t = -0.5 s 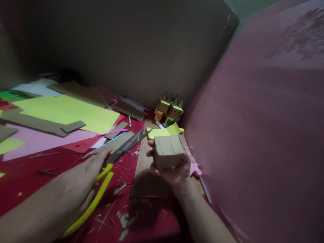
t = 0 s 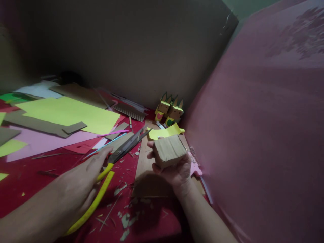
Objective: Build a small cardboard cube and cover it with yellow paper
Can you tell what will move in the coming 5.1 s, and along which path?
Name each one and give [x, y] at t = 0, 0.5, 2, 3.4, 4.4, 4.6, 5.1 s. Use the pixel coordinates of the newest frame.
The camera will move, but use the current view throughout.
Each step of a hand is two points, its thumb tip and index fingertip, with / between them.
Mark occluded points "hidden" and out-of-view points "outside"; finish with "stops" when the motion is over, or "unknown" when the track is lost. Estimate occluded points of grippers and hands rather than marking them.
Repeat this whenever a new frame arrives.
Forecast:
scissors with red and yellow handles: [112, 160] [124, 138] [122, 142] [119, 135] [124, 137] stops
small cardboard cube: [169, 152] [156, 156] [146, 152] [156, 148] [143, 156] [142, 156] [141, 154]
left hand: [102, 175]/[110, 146] [135, 150]/[132, 157] [143, 161]/[136, 155] [136, 152]/[126, 148] [139, 160]/[130, 154] [136, 160]/[133, 150] [134, 160]/[134, 142]
right hand: [178, 149]/[160, 138] [160, 169]/[161, 138] [146, 161]/[156, 136] [158, 168]/[159, 134] [145, 170]/[149, 136] stops

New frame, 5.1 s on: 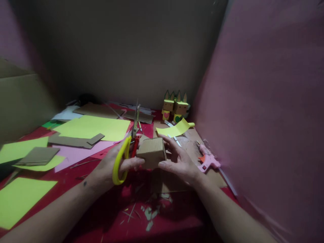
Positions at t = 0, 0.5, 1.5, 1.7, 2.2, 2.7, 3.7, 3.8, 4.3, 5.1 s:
scissors with red and yellow handles: [133, 138] [132, 137] [130, 138] [127, 138] [139, 142] [138, 143] [138, 149] [138, 150] [147, 158] [148, 158]
small cardboard cube: [151, 153] [151, 153] [168, 140] [167, 142] [159, 149] [160, 149] [178, 145] [180, 143] [177, 142] [164, 149]
left hand: [146, 158]/[144, 143] [145, 159]/[144, 137] [143, 150]/[139, 148] [143, 149]/[138, 146] [154, 164]/[145, 150] [153, 162]/[145, 146] unknown
right hand: [156, 168]/[157, 136] [159, 163]/[159, 136] [178, 137]/[171, 131] [173, 145]/[171, 128] [163, 160]/[165, 134] [162, 160]/[167, 136] [186, 140]/[170, 131] [186, 137]/[169, 131] [178, 135]/[167, 137] [175, 132]/[162, 138]

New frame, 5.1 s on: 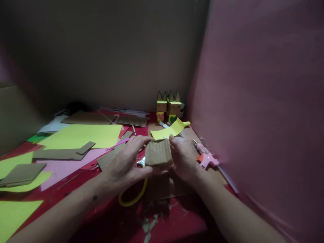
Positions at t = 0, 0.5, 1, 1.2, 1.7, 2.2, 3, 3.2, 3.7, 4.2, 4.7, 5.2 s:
small cardboard cube: [158, 153] [154, 155] [153, 154] [154, 153] [154, 152] [154, 154] [154, 156] [157, 156] [162, 132] [160, 144] [158, 144] [156, 146]
thin pink craft knife: [118, 144] [118, 144] [118, 144] [118, 144] [118, 144] [118, 144] [118, 144] [118, 144] [118, 144] [129, 141] [136, 137] [144, 143]
left hand: [152, 162]/[155, 143] [146, 160]/[152, 143] [149, 160]/[151, 143] [152, 159]/[152, 142] [149, 158]/[153, 144] [144, 153]/[150, 151] [149, 146]/[150, 144] [153, 151]/[152, 148] [118, 135]/[112, 139] [127, 142]/[124, 142] [126, 135]/[129, 141] [138, 144]/[140, 150]
right hand: [168, 134]/[156, 141] [160, 153]/[164, 139] [158, 148]/[161, 139] [159, 149]/[163, 140] [156, 152]/[163, 141] [155, 153]/[162, 146] [157, 149]/[156, 146] [150, 169]/[155, 142] [154, 140]/[165, 120] [154, 154]/[159, 133] [154, 152]/[157, 131] [155, 153]/[154, 132]

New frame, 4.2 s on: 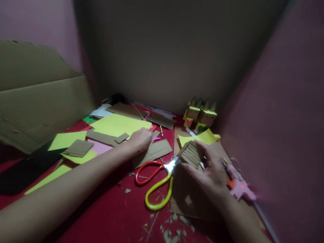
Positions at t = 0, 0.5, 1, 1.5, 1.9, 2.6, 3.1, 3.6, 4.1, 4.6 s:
small cardboard cube: [191, 155] [190, 153] [189, 156] [186, 159] [182, 158] [188, 158] stops
thin pink craft knife: [155, 139] [170, 140] [177, 149] [176, 152] [174, 152] [171, 152] [171, 158] [172, 159] [173, 159] [177, 159]
left hand: [154, 140]/[151, 139] [163, 138]/[163, 143] [174, 150]/[172, 155] [168, 155]/[166, 162] [162, 161]/[166, 165] [168, 151]/[170, 154] [174, 159]/[171, 161] [172, 158]/[174, 162] [174, 158]/[174, 165] [168, 162]/[178, 164]
right hand: [184, 162]/[192, 142] [184, 161]/[192, 141] [186, 162]/[190, 141] [186, 163]/[183, 145] [184, 165]/[179, 148] [182, 166]/[188, 147] [181, 170]/[187, 149] [181, 169]/[185, 146] stops

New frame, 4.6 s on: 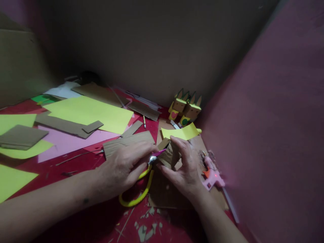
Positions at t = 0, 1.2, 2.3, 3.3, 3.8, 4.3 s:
small cardboard cube: [168, 154] [167, 158] [174, 161] stops
thin pink craft knife: [158, 153] [172, 163] [180, 171] stops
pink hot glue gun: [212, 173] [212, 173] [211, 173] [240, 203] [226, 205] [215, 206]
left hand: [148, 156]/[159, 159] [162, 178]/[172, 175] [170, 179]/[171, 187] [172, 177]/[175, 178] [172, 176]/[175, 181] [173, 177]/[175, 183]
right hand: [161, 162]/[169, 138] [161, 171]/[170, 149] [207, 177]/[214, 175] [225, 224]/[225, 212] unknown

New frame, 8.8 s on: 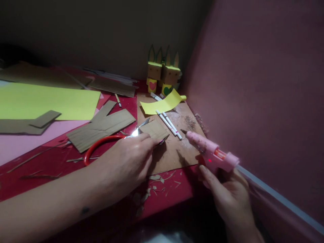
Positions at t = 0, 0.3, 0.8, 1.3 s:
pink hot glue gun: hidden [200, 137] [194, 141] [194, 141]

